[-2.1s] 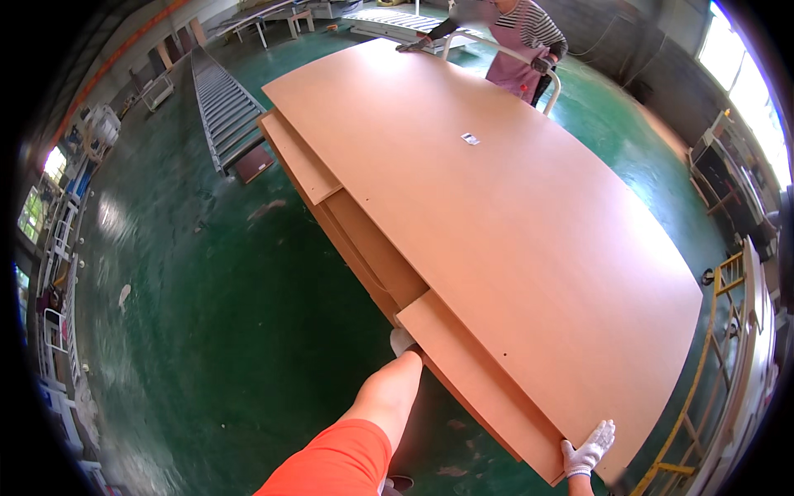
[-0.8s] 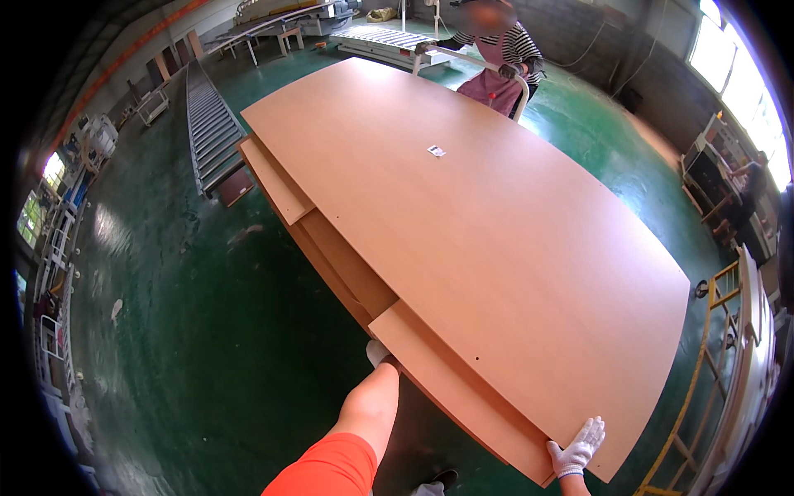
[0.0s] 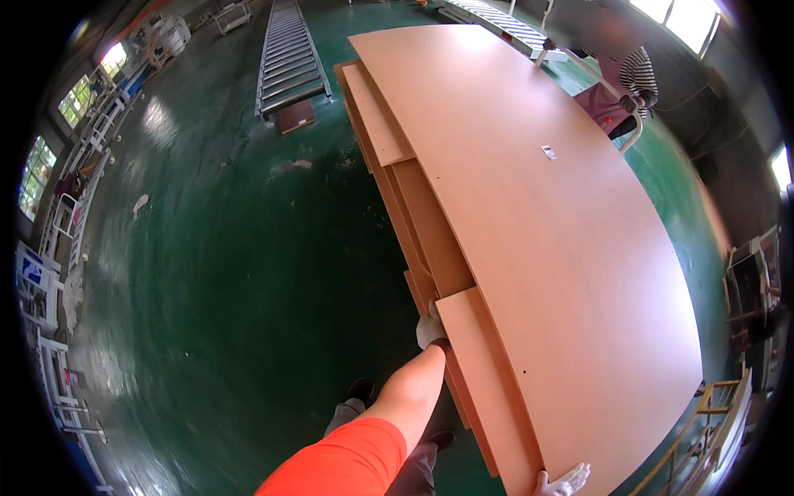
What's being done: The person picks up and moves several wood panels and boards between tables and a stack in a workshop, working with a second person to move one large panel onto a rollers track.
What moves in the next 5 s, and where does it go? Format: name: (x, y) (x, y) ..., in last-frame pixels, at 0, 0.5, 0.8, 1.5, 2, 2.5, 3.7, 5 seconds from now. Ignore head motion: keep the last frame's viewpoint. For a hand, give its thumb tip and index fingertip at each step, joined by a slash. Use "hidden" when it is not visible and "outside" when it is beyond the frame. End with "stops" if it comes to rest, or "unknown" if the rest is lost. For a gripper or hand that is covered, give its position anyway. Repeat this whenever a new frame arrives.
stack of wood panels: (527, 248) (528, 257) (522, 260) (513, 266) (519, 271) (530, 270) (571, 277) (556, 250)
metal roller cart with handle: (602, 81) (600, 95) (594, 95) (591, 106) (607, 108) (617, 101) (631, 98) (577, 111)
left hand: (432, 301)/(437, 325) (429, 294)/(433, 317) (428, 294)/(431, 315) (421, 285)/(424, 306) (420, 284)/(423, 305) (417, 282)/(420, 303) (474, 308)/(480, 326) (489, 281)/(496, 295)
right hand: (541, 470)/(584, 462) (527, 472)/(566, 469) (517, 478)/(557, 478) (490, 476)/(530, 479) (475, 481)/(519, 487) (470, 480)/(516, 489) (560, 478)/(602, 470) (604, 416)/(626, 412)

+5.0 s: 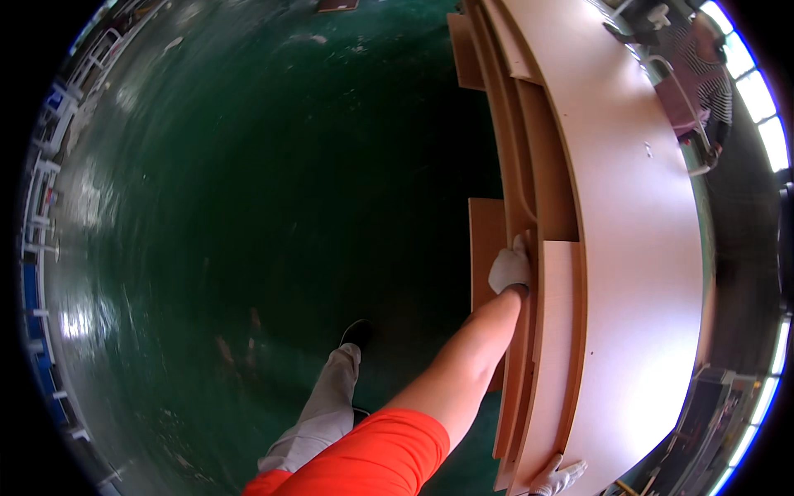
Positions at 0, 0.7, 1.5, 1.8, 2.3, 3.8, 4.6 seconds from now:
stack of wood panels: (602, 242) (595, 246) (588, 245) (585, 226) (585, 191) (569, 144) (579, 165)
metal roller cart with handle: (689, 109) (700, 161) (714, 224) (713, 211) (704, 173) (671, 132) (690, 133)
left hand: (518, 234)/(513, 258) (519, 232)/(516, 252) (515, 250)/(503, 266) (507, 248)/(497, 259) (506, 202)/(499, 220) (513, 208)/(508, 229) (503, 216)/(494, 234)
right hand: (557, 457)/(581, 462) (562, 445)/(579, 448) (539, 442)/(569, 441) unknown

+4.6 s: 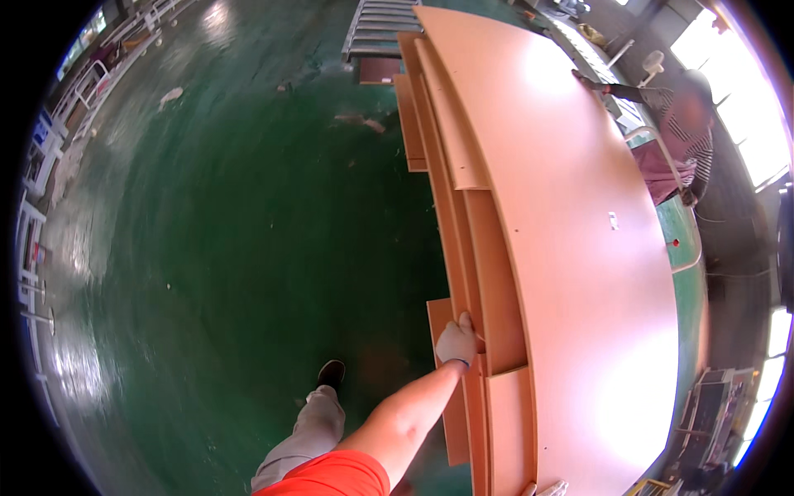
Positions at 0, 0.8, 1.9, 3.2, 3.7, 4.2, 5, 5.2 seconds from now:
stack of wood panels: (552, 248) (559, 257) (544, 256) (548, 243) (552, 248) (581, 292) (607, 425) (602, 425)
metal roller cart with handle: (680, 186) (694, 198) (680, 184) (679, 185) (693, 188) (713, 204) (739, 287) (736, 275)
left hand: (468, 316)/(463, 331) (457, 317)/(455, 318) (451, 305)/(449, 328) (441, 304)/(442, 326) (449, 310)/(449, 331) (437, 301)/(430, 319) (447, 460)/(443, 449) (448, 487)/(438, 478)

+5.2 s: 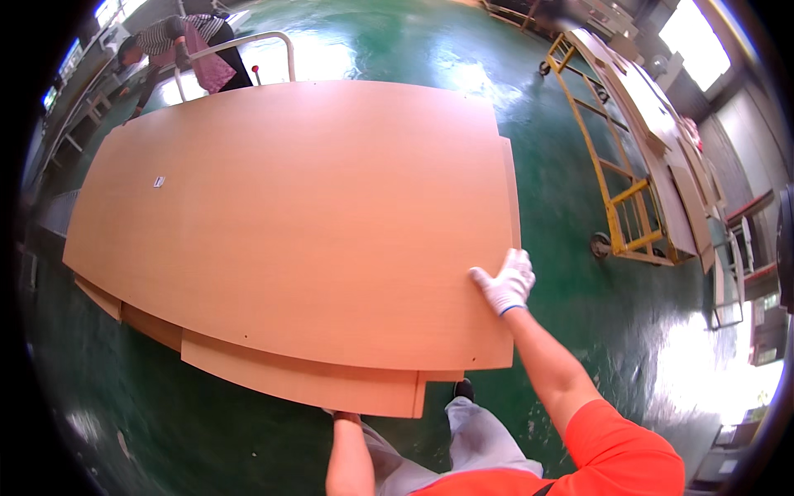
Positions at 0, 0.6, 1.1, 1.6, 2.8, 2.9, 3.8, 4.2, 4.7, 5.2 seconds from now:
stack of wood panels: (298, 229) (265, 246) (239, 254) (246, 263) (182, 259) (179, 264) (187, 277) (182, 280) (184, 289) (188, 301)
metal roller cart with handle: (238, 42) (221, 50) (351, 341) stops
left hand: (328, 371)/(333, 370) (312, 377)/(329, 379) (290, 362)/(314, 361) (278, 349)/(299, 347) (220, 336)/(238, 337) (214, 336)/(231, 336) (212, 327)/(225, 328) (203, 328)/(216, 330) (212, 341)/(224, 339) (226, 350)/(238, 346)
right hand: (470, 275)/(505, 255) (482, 265)/(504, 255) (458, 240)/(479, 242) (410, 223)/(424, 224) (319, 215)/(348, 217) (312, 213)/(338, 214) (323, 224)/(338, 227) (308, 217)/(322, 222) (331, 201)/(340, 209) (327, 189)/(336, 200)

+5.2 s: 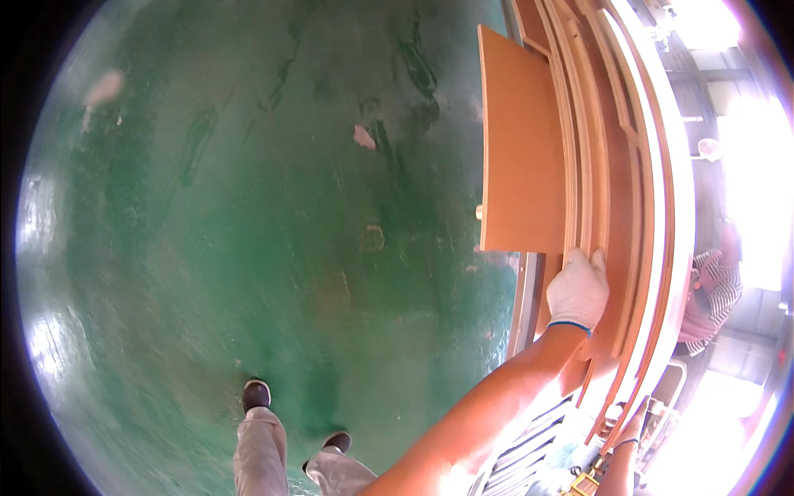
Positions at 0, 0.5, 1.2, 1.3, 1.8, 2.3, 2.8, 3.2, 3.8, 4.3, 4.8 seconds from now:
stack of wood panels: (602, 186) (596, 212) (577, 240) (583, 231) (584, 206) (614, 168) (628, 59) (636, 11) outside outside outside
left hand: (598, 249)/(578, 264) (545, 285)/(529, 295) (542, 289)/(533, 292) (505, 332)/(500, 329) (393, 468)/(393, 471) (576, 203)/(549, 177) (569, 92)/(545, 58) (559, 92)/(536, 62) unknown
right hand: (646, 397)/(624, 398) (632, 388)/(613, 382) (650, 350)/(629, 349) (653, 346)/(633, 348) (660, 282)/(642, 294) (637, 212)/(618, 233) (601, 157)/(592, 186) (596, 143)/(592, 168) (545, 65)/(544, 88) (518, 20)/(520, 41) outside/(483, 1)

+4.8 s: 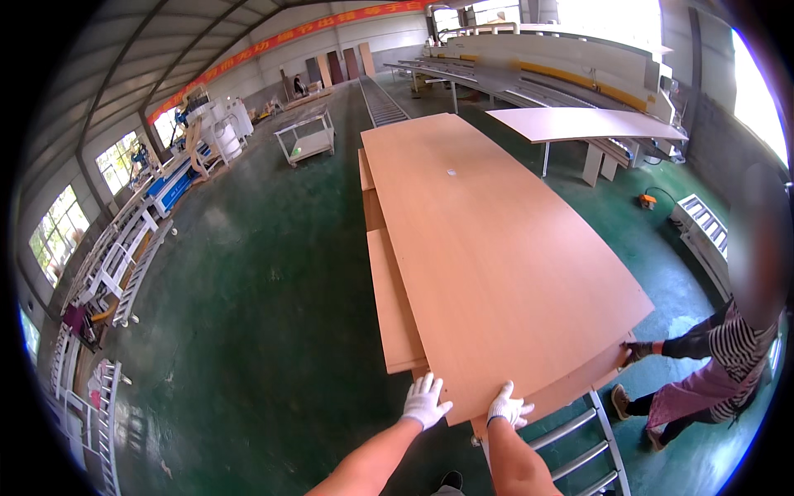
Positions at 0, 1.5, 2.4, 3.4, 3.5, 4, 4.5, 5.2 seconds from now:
stack of wood panels: (490, 260) (429, 221) hidden hidden hidden hidden hidden hidden
left hand: (446, 404)/(435, 381) outside unknown
right hand: (508, 385)/(521, 401) outside unknown

